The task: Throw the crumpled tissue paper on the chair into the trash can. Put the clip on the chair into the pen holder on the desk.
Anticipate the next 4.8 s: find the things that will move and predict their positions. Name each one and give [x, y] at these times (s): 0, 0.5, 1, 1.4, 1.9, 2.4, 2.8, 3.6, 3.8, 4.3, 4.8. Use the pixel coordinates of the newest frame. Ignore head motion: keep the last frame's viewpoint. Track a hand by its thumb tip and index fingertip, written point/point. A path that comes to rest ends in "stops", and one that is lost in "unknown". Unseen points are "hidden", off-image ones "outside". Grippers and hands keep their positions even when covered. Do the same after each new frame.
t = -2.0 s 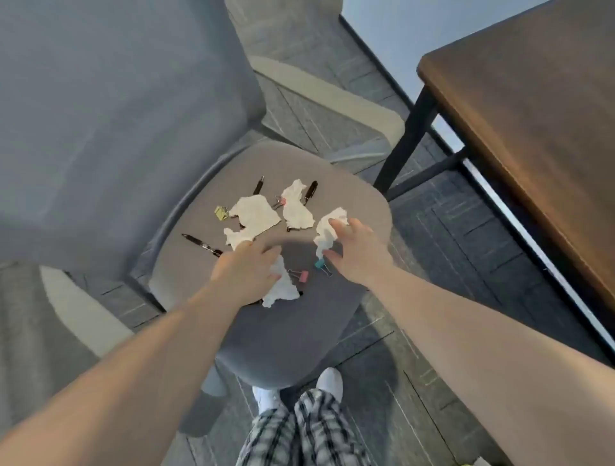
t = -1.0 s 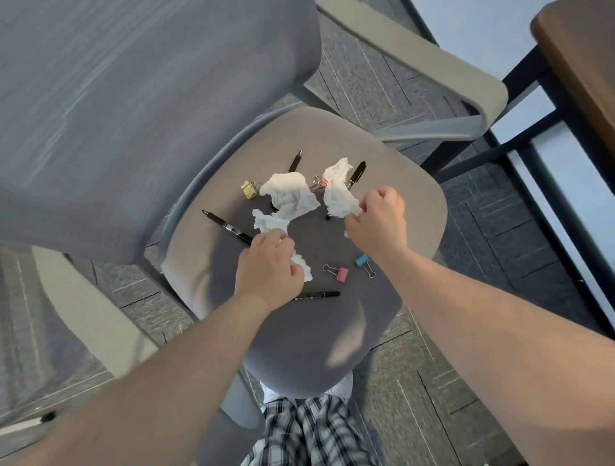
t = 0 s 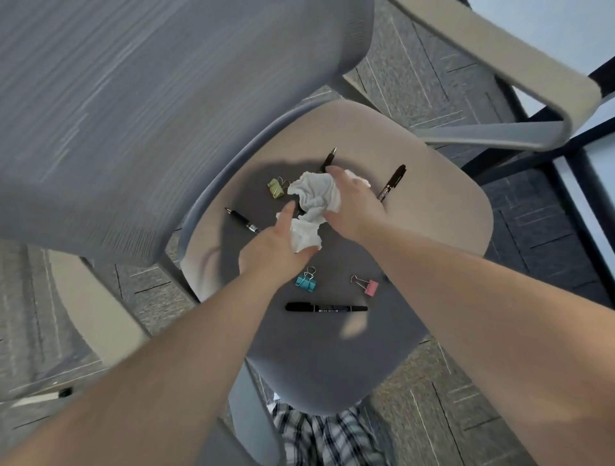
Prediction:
crumpled white tissues: [303, 233] [306, 240] [372, 252] [522, 396] outside outside outside outside outside hidden hidden
crumpled white tissues: [332, 189] [326, 212] [421, 253] [563, 439] outside outside outside outside outside hidden hidden
left hand: [314, 243]/[289, 200] [299, 246]/[292, 239] [361, 253]/[357, 248] [510, 399]/[512, 383] outside outside outside outside outside outside outside/[543, 453]
right hand: [328, 208]/[329, 171] [338, 233]/[335, 221] [442, 264]/[437, 256] outside/[590, 446] outside outside outside outside outside outside outside

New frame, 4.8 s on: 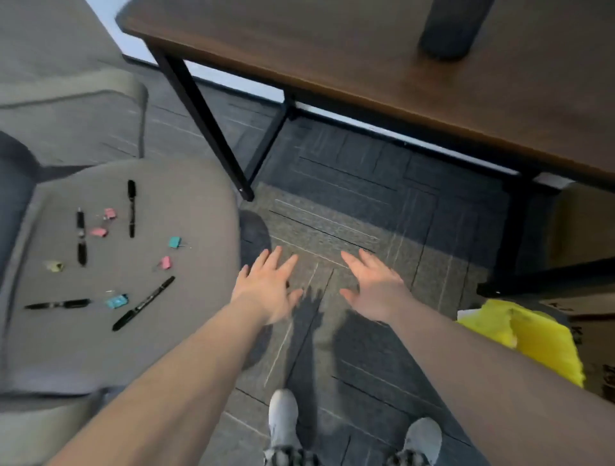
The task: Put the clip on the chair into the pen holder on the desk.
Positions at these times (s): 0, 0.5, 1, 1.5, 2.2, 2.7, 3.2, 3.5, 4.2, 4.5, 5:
bunch of blue, yellow and pink binder clips: [117, 301] [117, 301] hidden hidden hidden [46, 265] [61, 262] [75, 254] [108, 235] [114, 230] [103, 226]
bunch of pink and teal binder clips: [165, 262] [165, 262] [165, 262] [155, 266] [156, 268] [105, 241] [95, 223] [102, 226] [110, 221] [112, 218] [115, 203]
left hand: [303, 285]/[296, 248] [133, 301]/[132, 276] [119, 296]/[118, 280] [128, 289]/[119, 290] [73, 286]/[70, 283] [37, 284]/[30, 259] [46, 285]/[52, 257] [44, 274]/[52, 253] [102, 231]/[95, 222] [102, 229]/[101, 228] [82, 225]/[84, 230]
right hand: [342, 286]/[343, 246] [186, 267]/[182, 234] [174, 253]/[160, 234] [156, 257]/[157, 247] [155, 266]/[155, 257] [105, 245]/[111, 246] [87, 230]/[93, 211] [94, 230]/[98, 220] [111, 221]/[112, 217] [116, 214]/[115, 211] [122, 203]/[121, 204]

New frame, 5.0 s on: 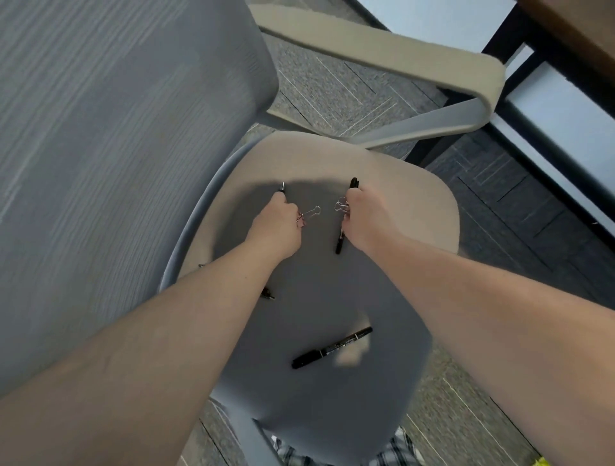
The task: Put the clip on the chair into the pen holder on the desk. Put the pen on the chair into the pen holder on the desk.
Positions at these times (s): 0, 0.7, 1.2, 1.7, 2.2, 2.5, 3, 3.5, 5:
bunch of blue, yellow and pink binder clips: [306, 217] [573, 113] outside outside outside outside outside hidden outside
bunch of pink and teal binder clips: [342, 207] outside hidden hidden outside outside outside hidden outside
left hand: [298, 217]/[292, 219] [559, 117]/[520, 114] outside outside outside outside outside outside [531, 199]/[511, 120]
right hand: [354, 214]/[350, 212] outside outside outside outside outside outside outside outside

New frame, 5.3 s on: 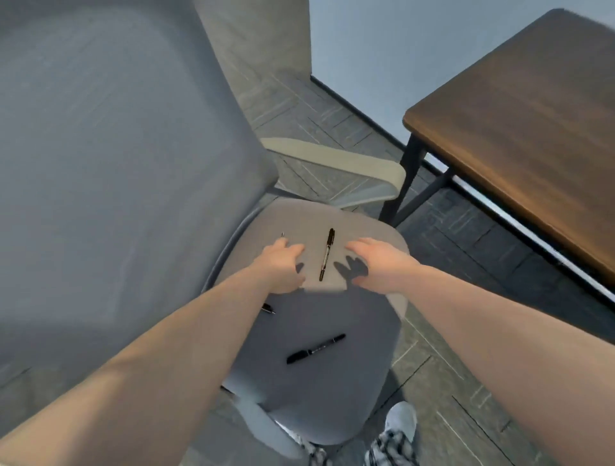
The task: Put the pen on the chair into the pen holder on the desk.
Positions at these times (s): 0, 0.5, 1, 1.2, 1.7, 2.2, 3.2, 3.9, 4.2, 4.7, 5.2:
black click pen: [266, 308] [266, 308] [245, 305] [250, 307] [267, 254] [275, 253] [479, 224] outside outside outside outside
black click pen: [293, 259] [293, 259] [293, 259] [293, 259] [287, 250] [285, 248] [442, 218] outside outside outside outside
black marker pen: [316, 349] [316, 349] [308, 341] [307, 335] [323, 257] [326, 246] [495, 233] outside outside outside outside
black marker pen: [327, 254] [327, 254] [327, 254] [327, 254] [327, 254] [328, 254] [508, 231] outside outside outside outside
left hand: [303, 274]/[301, 246] [253, 321]/[267, 304] [252, 310]/[260, 299] [255, 309]/[262, 295] [272, 264]/[263, 256] [278, 269]/[269, 252] [479, 228]/[478, 233] outside outside outside outside
right hand: [351, 279]/[345, 242] [318, 329]/[308, 301] [320, 333]/[310, 323] [318, 328]/[313, 326] [328, 270]/[328, 267] [326, 262]/[333, 251] [506, 254]/[499, 249] outside outside outside outside

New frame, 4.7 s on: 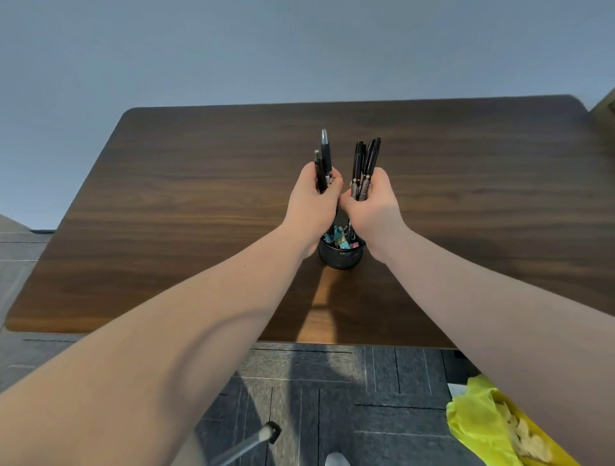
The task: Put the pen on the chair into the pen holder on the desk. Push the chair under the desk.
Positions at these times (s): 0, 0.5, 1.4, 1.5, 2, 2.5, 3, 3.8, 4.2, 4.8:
black click pen: [320, 178] [328, 195] [331, 208] stops
black click pen: [327, 165] [334, 185] [350, 203] stops
black marker pen: [357, 176] [351, 190] [343, 216] [343, 216] [343, 216] hidden hidden hidden hidden hidden
black marker pen: [368, 174] [361, 190] [358, 203] [358, 203] [358, 203] hidden hidden hidden hidden hidden
gray office chair: [197, 452] [197, 452] [197, 452] [197, 452] [197, 452] [197, 452] [197, 452] outside outside outside
left hand: [338, 177]/[339, 172] [339, 195]/[340, 183] [316, 263]/[292, 223] [296, 289]/[272, 243] outside unknown
right hand: [344, 192]/[352, 183] [347, 204]/[350, 193] [332, 252]/[341, 206] [317, 278]/[329, 227] outside unknown

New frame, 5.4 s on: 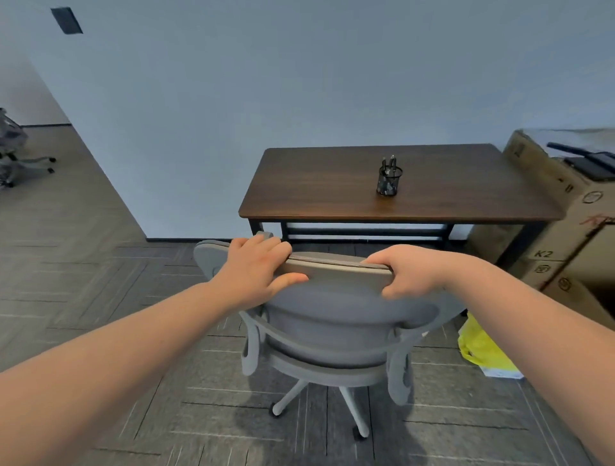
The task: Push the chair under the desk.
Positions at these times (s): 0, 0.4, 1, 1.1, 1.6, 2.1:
gray office chair: [332, 322] [359, 314] [386, 305] [387, 304] [403, 290] [399, 290]
left hand: [307, 271]/[275, 264] [375, 263]/[344, 250] [436, 237]/[401, 226] [443, 234]/[403, 224] [465, 218]/[447, 207] [468, 220]/[449, 207]
right hand: [381, 293]/[353, 279] [435, 281]/[414, 256] [486, 262]/[472, 242] [489, 258]/[475, 238] [520, 232]/[521, 208] [521, 232]/[520, 206]

